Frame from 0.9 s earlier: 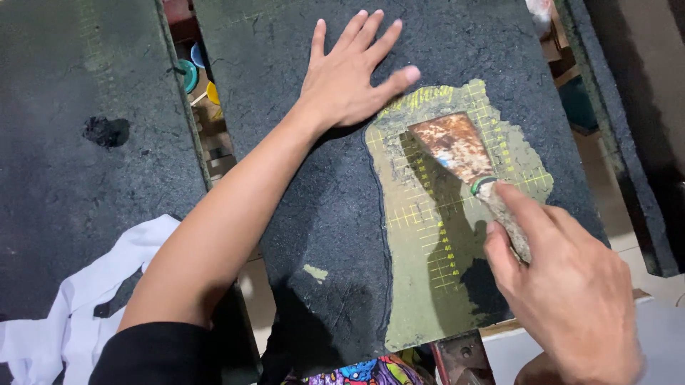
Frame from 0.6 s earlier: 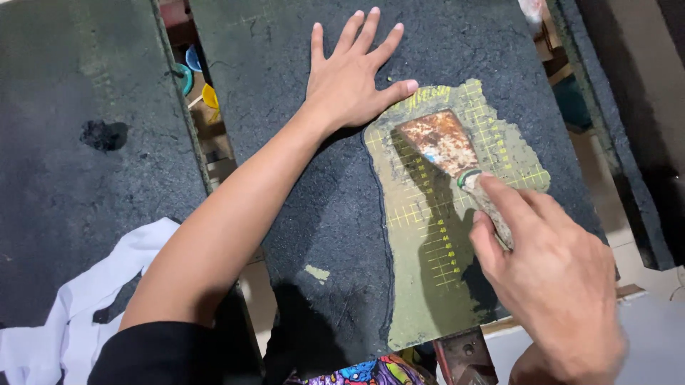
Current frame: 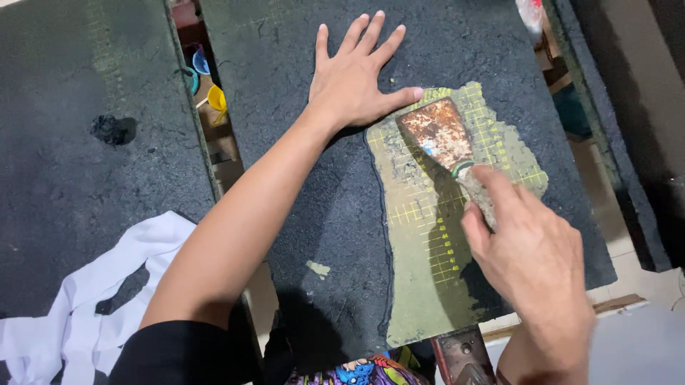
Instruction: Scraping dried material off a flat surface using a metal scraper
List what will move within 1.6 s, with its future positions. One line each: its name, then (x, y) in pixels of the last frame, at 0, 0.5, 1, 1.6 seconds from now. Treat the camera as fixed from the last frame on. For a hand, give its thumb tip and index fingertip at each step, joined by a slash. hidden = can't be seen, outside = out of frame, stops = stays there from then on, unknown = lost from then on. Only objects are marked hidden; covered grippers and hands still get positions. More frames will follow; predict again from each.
rusty metal scraper: (452, 156) (449, 161) (461, 158) (469, 171)
left hand: (423, 87)/(403, 27) (417, 80)/(412, 34) (409, 144)/(406, 103) (381, 250)/(391, 199)
right hand: (473, 213)/(478, 173) (463, 215)/(475, 179) (470, 212)/(484, 183) (474, 227)/(488, 197)

